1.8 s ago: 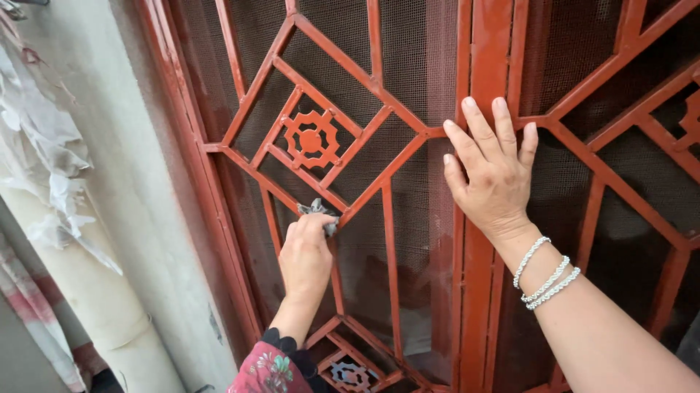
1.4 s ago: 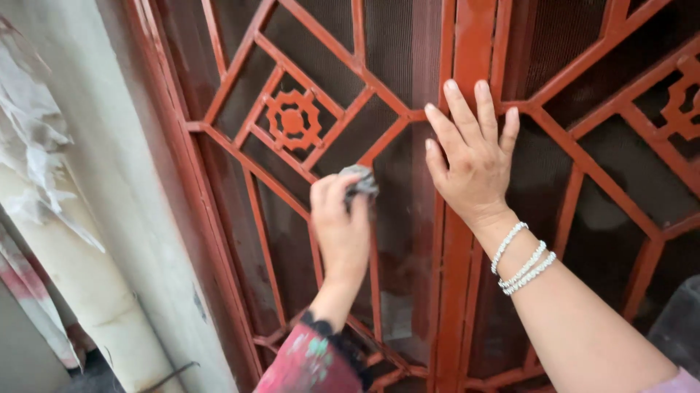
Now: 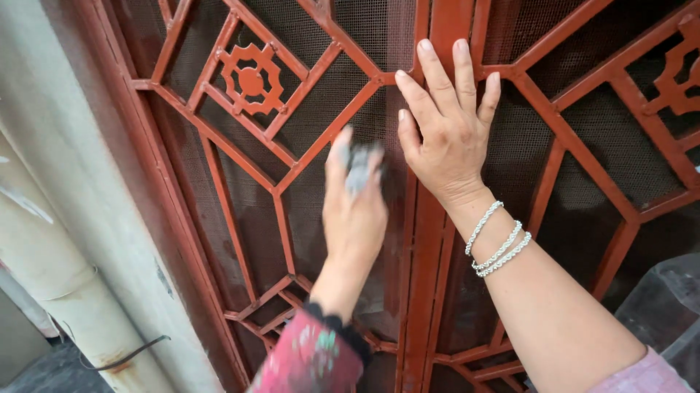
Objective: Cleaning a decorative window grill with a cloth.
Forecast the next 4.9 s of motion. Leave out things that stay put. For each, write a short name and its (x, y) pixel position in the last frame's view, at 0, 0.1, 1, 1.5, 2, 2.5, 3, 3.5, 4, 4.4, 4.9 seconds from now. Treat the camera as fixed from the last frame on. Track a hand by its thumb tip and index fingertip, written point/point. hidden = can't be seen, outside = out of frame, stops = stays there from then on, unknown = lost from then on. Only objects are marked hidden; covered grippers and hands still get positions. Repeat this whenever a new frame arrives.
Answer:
small grey cleaning cloth: (360, 166) (378, 126) (378, 295) (283, 326) (258, 334) (249, 316) (179, 177) (217, 165) (239, 219) (254, 276) (122, 166)
left hand: (372, 174)/(375, 145) (384, 143)/(385, 97) (372, 314)/(383, 284) (273, 323)/(283, 309) (263, 315)/(253, 278) (244, 310)/(251, 286) (172, 182)/(167, 173) (220, 166)/(199, 139) (244, 225)/(225, 207) (256, 290)/(241, 265) (115, 178)/(98, 149)
right hand: (406, 110)/(401, 76) (403, 108)/(399, 77) (410, 112)/(399, 85) (418, 120)/(412, 85) (260, 342)/(261, 282) (253, 315)/(259, 303) (246, 226)/(253, 185) (283, 218)/(279, 191) (280, 222)/(277, 197) stops

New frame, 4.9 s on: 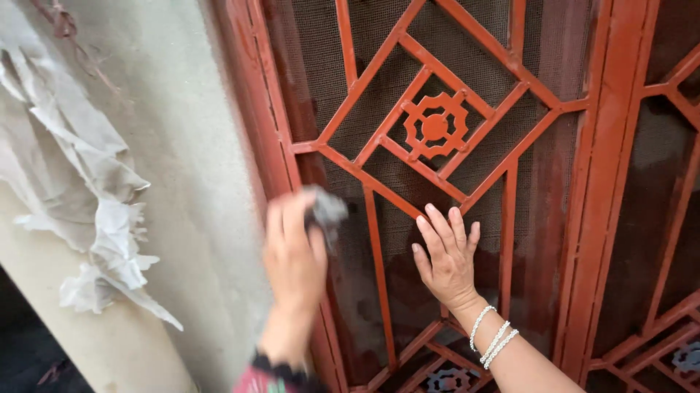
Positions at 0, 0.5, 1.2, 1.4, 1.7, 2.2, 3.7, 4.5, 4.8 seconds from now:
small grey cleaning cloth: (325, 212) (312, 172) (333, 274) (341, 305) (349, 324) (347, 350) (377, 353) (405, 354) (424, 309)
left hand: (308, 226)/(310, 198) (307, 209)/(311, 178) (326, 319)/(336, 279) (335, 347)/(342, 310) (342, 365)/(349, 329) (344, 385)/(350, 353) (373, 355)/(377, 341) (396, 372)/(395, 349) (355, 349)/(352, 326)
right hand: (416, 246)/(422, 220) (414, 245)/(418, 220) (428, 241)/(416, 219) (428, 242)/(418, 218) (427, 242)/(417, 217) (428, 238)/(409, 209) (421, 256)/(399, 234) (412, 365)/(406, 340) (426, 320)/(424, 296)

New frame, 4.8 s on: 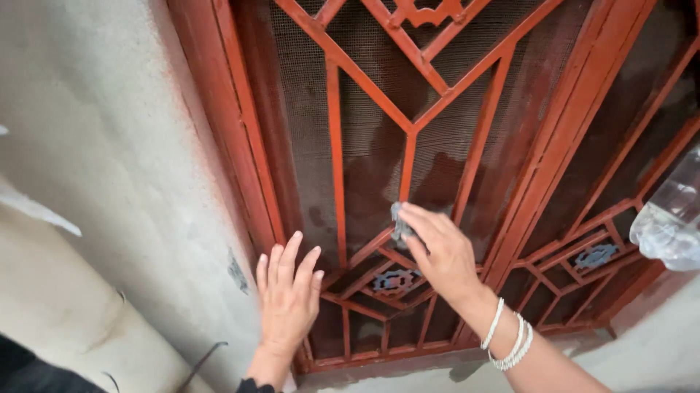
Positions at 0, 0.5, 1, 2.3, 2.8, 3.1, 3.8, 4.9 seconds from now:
small grey cleaning cloth: (401, 224) (392, 215) hidden (350, 260) (371, 256) hidden hidden (427, 243)
left hand: (318, 272)/(314, 248) (318, 258)/(322, 241) (309, 263)/(314, 251) (305, 267)/(308, 256) (303, 264)/(305, 254) (307, 268)/(309, 256) (324, 274)/(328, 262) (381, 234)/(393, 212)
right hand: (403, 236)/(403, 209) (390, 225)/(389, 213) (353, 259)/(354, 243) (353, 272)/(351, 255) (373, 270)/(369, 253) (367, 283)/(365, 262) (351, 310)/(348, 294) (431, 256)/(431, 243)

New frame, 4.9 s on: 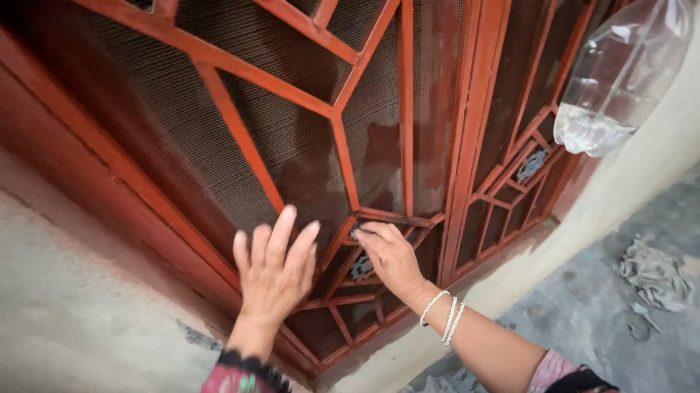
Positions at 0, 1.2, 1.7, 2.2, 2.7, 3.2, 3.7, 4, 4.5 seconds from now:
small grey cleaning cloth: (357, 233) (402, 227) (376, 204) (401, 212) (384, 209) (383, 207) (403, 212) (425, 230) (420, 228)
left hand: (310, 244)/(311, 222) (333, 203)/(331, 179) (332, 206)/(329, 182) (330, 209)/(326, 185) (329, 209)/(324, 187) (329, 208)/(324, 185) (326, 207)/(321, 185) stops
right hand: (364, 242)/(360, 232) (406, 244)/(400, 230) (379, 220)/(375, 202) (408, 232)/(401, 213) (386, 227)/(382, 208) (381, 222)/(379, 206) (407, 229)/(400, 210) (426, 237)/(422, 221) (426, 224)/(423, 212)

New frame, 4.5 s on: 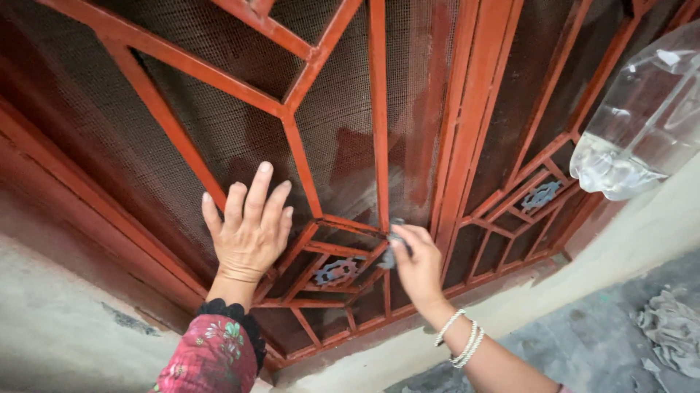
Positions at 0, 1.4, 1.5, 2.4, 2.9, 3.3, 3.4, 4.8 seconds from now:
small grey cleaning cloth: (392, 245) (376, 251) (374, 257) (330, 241) (357, 249) (319, 237) (333, 241) (388, 242)
right hand: (399, 242)/(398, 228) (378, 260)/(377, 245) (369, 266)/(370, 251) (330, 257)/(329, 241) (353, 262)/(355, 247) (317, 254)/(319, 242) (330, 254)/(331, 243) (395, 261)/(386, 247)

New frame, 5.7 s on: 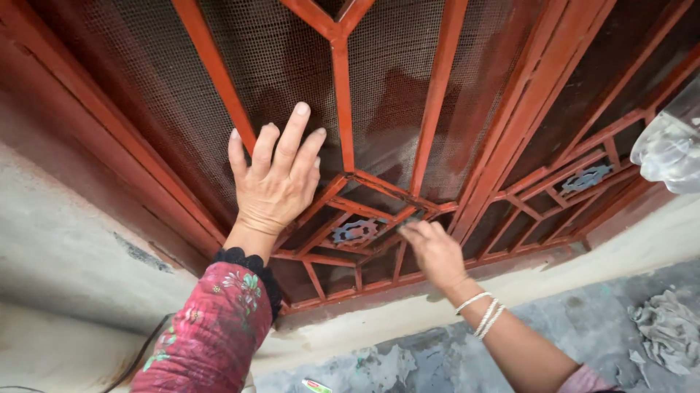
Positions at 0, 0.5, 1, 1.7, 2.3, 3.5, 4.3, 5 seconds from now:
small grey cleaning cloth: (409, 225) (380, 243) (374, 253) (367, 268) (351, 269) (347, 269) (355, 298) (243, 233)
left hand: (312, 156)/(317, 130) (311, 153)/(317, 127) (309, 154)/(314, 128) (311, 155)/(315, 128) (312, 154)/(318, 128) (306, 159)/(312, 133) (293, 174)/(295, 145) (240, 251)/(242, 226)
right hand: (416, 246)/(399, 231) (388, 254)/(378, 241) (375, 255)/(369, 250) (365, 267)/(367, 251) (350, 273)/(350, 255) (358, 276)/(349, 260) (363, 304)/(359, 290) (310, 311)/(311, 280)

